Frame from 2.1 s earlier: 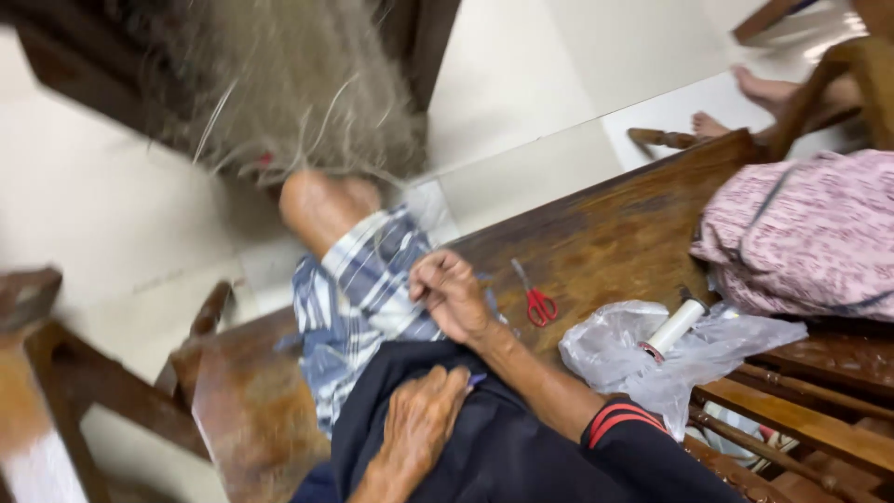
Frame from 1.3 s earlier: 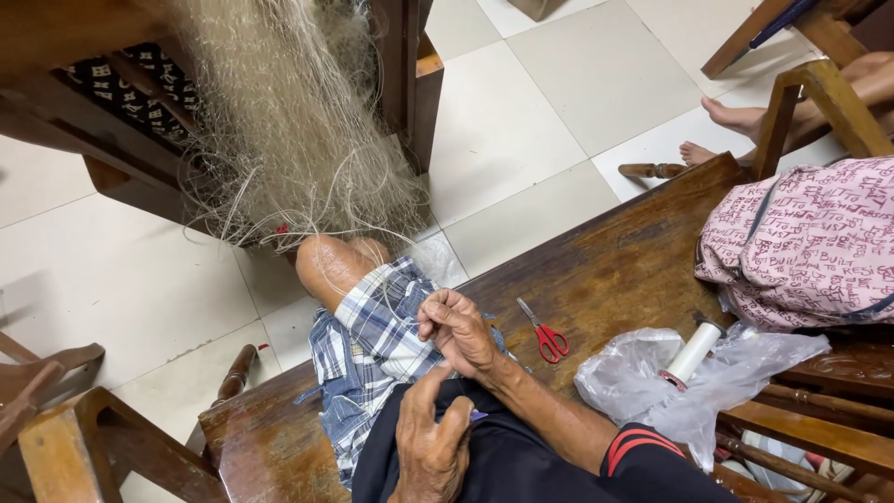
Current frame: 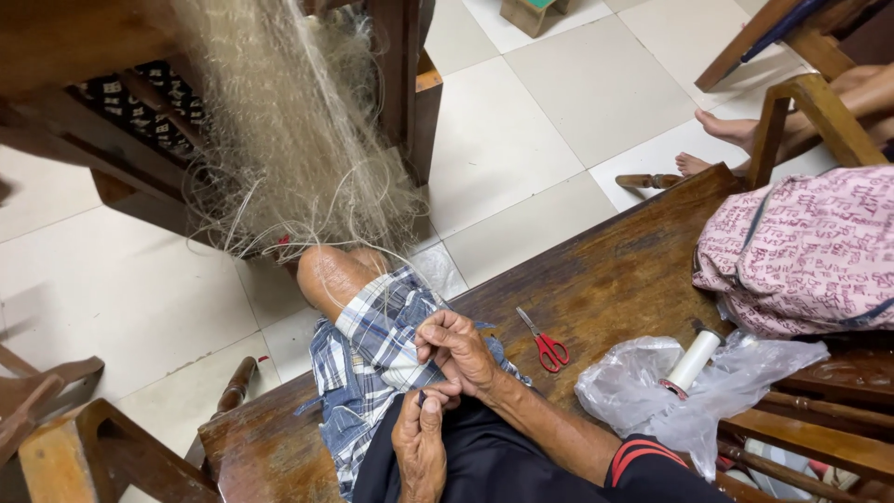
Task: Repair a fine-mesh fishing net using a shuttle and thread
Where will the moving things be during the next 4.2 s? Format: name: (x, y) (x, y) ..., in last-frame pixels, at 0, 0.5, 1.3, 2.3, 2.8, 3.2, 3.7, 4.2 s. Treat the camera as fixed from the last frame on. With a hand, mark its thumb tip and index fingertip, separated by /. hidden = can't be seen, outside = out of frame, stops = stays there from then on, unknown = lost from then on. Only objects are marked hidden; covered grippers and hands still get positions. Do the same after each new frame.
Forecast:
blue netting shuttle: (420, 398) (426, 396) (406, 396) hidden hidden (451, 410) (444, 411) (414, 434)
fine-mesh fishing net with edge cord: (300, 142) (297, 140) (296, 129) (307, 142) (326, 213) (330, 223) (350, 235) (352, 238)
left hand: (430, 402)/(449, 403) (434, 400)/(454, 400) (414, 399)/(435, 398) (437, 403)/(461, 403) (442, 404)/(462, 406) (455, 404)/(466, 416) (453, 408)/(465, 412) (423, 425)/(443, 423)
right hand: (424, 329)/(426, 335) (424, 330)/(428, 337) (431, 321)/(436, 327) (438, 317)/(445, 321) (447, 320)/(456, 323) (448, 315)/(450, 318) (461, 306)/(459, 309) (473, 299)/(463, 299)

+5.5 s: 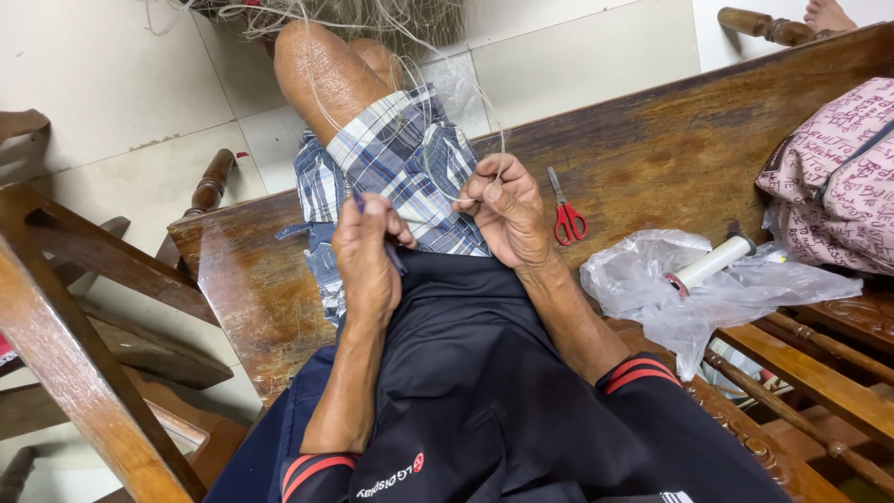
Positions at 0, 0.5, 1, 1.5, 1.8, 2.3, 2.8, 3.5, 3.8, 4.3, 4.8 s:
blue netting shuttle: (377, 232) (409, 176) (412, 185) (395, 184) stops
fine-mesh fishing net with edge cord: (370, 20) (377, 23) (420, 92) (411, 101) stops
left hand: (375, 199)/(389, 203) (436, 167)/(440, 169) (436, 173)/(443, 177) (420, 173)/(429, 171) (415, 175)/(424, 173) (413, 175)/(422, 172) (414, 177)/(423, 175) (420, 179)/(428, 176) (425, 176)/(434, 173) (421, 168)/(430, 166) (420, 175)/(426, 174)
right hand: (487, 186)/(483, 166) (496, 181)/(488, 172) (518, 159)/(508, 156) (515, 156)/(505, 151) (510, 158)/(500, 151) (494, 184)/(480, 163) (487, 183)/(476, 168) (475, 187)/(467, 181) (485, 175)/(478, 173) stops

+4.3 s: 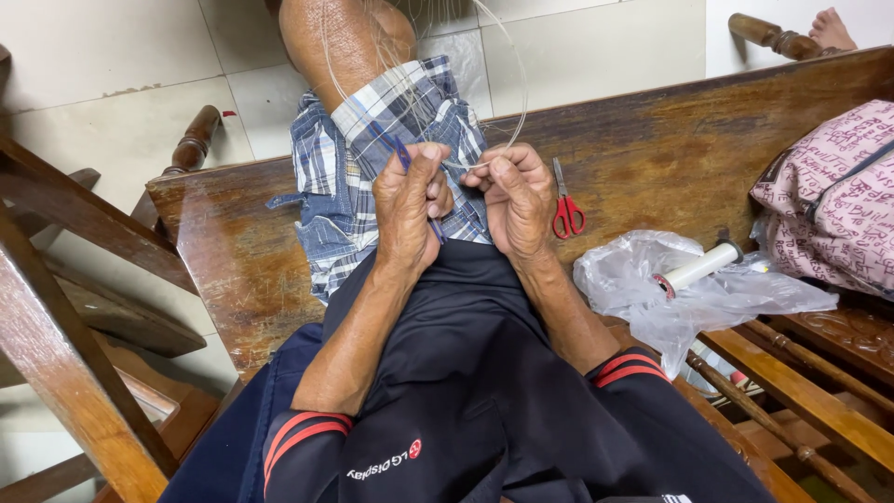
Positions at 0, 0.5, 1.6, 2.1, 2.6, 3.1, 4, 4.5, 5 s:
blue netting shuttle: (408, 168) (404, 170) (400, 179) stops
left hand: (435, 148)/(444, 147) (434, 155)/(440, 154) (431, 165)/(437, 168) (433, 169)/(439, 171) (432, 173)/(440, 175) (432, 174)/(438, 177) (432, 171)/(441, 171) (438, 171)/(446, 172) (434, 164)/(443, 167)
right hand: (498, 160)/(492, 157) (493, 162)/(487, 156) (494, 178)/(485, 175) (493, 190)/(479, 187) (491, 207)/(479, 201) (491, 200)/(485, 194) (505, 181)/(500, 180) (496, 173)/(493, 173) (491, 200)/(486, 188)

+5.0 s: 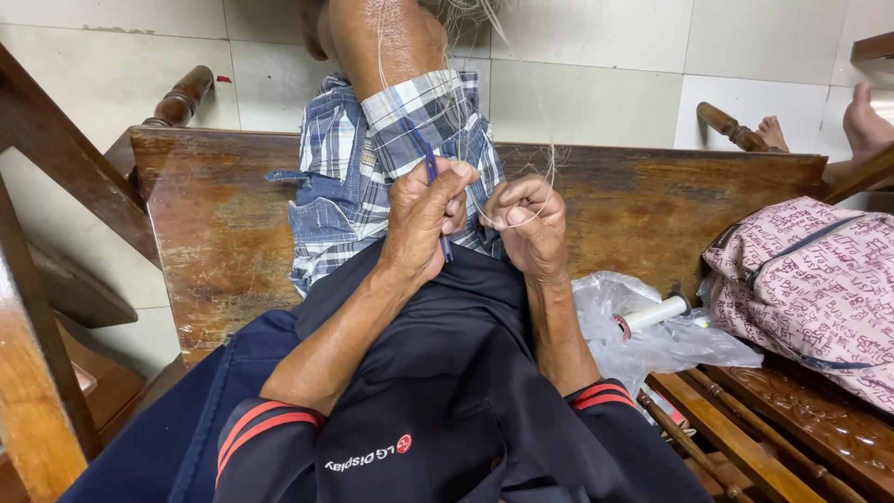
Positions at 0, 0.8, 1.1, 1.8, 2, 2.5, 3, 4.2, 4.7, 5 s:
blue netting shuttle: (433, 176) (427, 175) (427, 173) (424, 173) (424, 173) (426, 171) (423, 177) (458, 235) stops
fine-mesh fishing net with edge cord: (475, 98) (492, 97) (493, 98) (491, 99) (490, 99) (490, 99) (490, 98) (501, 92) (500, 83) (501, 84)
left hand: (466, 167)/(472, 173) (461, 164)/(468, 167) (458, 163)/(466, 167) (455, 162)/(462, 165) (455, 161)/(462, 164) (457, 158)/(464, 160) (440, 164)/(462, 163) (475, 202)/(492, 210) (476, 203)/(493, 212) (470, 202)/(484, 215)
right hand: (511, 212)/(507, 201) (495, 232)/(501, 212) (497, 232)/(504, 214) (508, 218)/(512, 209) (511, 207)/(513, 201) (504, 202)/(507, 204) (518, 195)/(516, 199) (520, 184)/(516, 192) stops

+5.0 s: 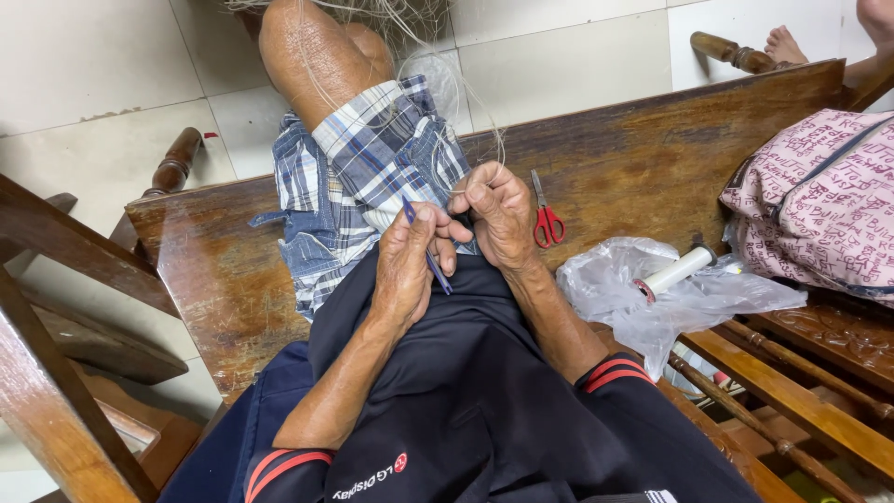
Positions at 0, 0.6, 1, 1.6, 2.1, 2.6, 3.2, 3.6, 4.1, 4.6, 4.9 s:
blue netting shuttle: (427, 246) (426, 249) (426, 252) (408, 248) (364, 232) (351, 223) (338, 217) (289, 208) (364, 203) (437, 199) (440, 194)
fine-mesh fishing net with edge cord: (433, 84) (433, 80) (434, 79) (435, 87) (433, 88) (419, 106) (429, 101) (427, 101) (428, 100) (430, 96) (432, 94)
left hand: (427, 208)/(446, 218) (425, 210)/(442, 222) (425, 211)/(443, 224) (395, 205)/(420, 213) (339, 200)/(369, 197) (319, 190)/(355, 186) (299, 193)/(341, 181) (225, 204)/(277, 183) (387, 203)/(398, 206) (428, 208)/(428, 201) (439, 206)/(433, 175)
right hand: (472, 182)/(473, 190) (465, 195)/(468, 203) (459, 200)/(464, 208) (475, 188)/(476, 197) (479, 192)/(483, 195) (467, 187)/(472, 191) (460, 183)/(465, 187) (464, 181)/(470, 187) (468, 189)/(474, 193) stops

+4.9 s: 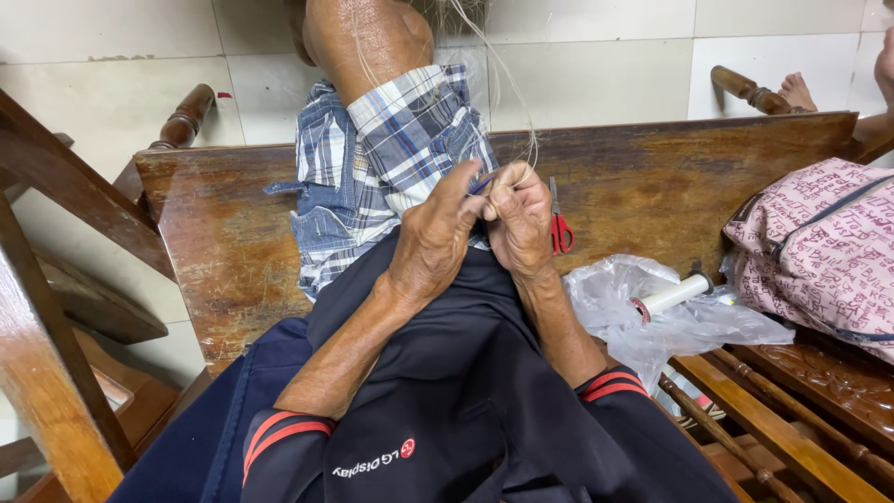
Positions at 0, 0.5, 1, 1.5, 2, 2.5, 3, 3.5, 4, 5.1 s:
blue netting shuttle: (479, 184) (481, 180) (438, 174) (389, 205) (334, 252) (316, 317) (401, 234) (454, 172) (477, 167) hidden
fine-mesh fishing net with edge cord: (481, 84) (480, 83) (475, 85) (490, 86) (498, 88) (501, 87) (505, 74) (521, 57) (518, 54) (499, 42)
left hand: (476, 197)/(476, 165) (480, 187)/(483, 174) (413, 166)/(440, 148) (361, 180)/(390, 176) (305, 236)/(349, 239) (301, 322)/(349, 322) (400, 211)/(418, 209) (449, 178)/(456, 171) (465, 171)/(477, 163) (504, 132)/(505, 145)
right hand: (500, 186)/(502, 195) (494, 187)/(497, 194) (489, 194)/(491, 200) (518, 189)/(520, 193) (540, 179)/(539, 184) (541, 177)/(541, 179) (552, 176)/(551, 179) (545, 187)/(544, 192) (541, 195)/(536, 202) (542, 204)/(543, 204)

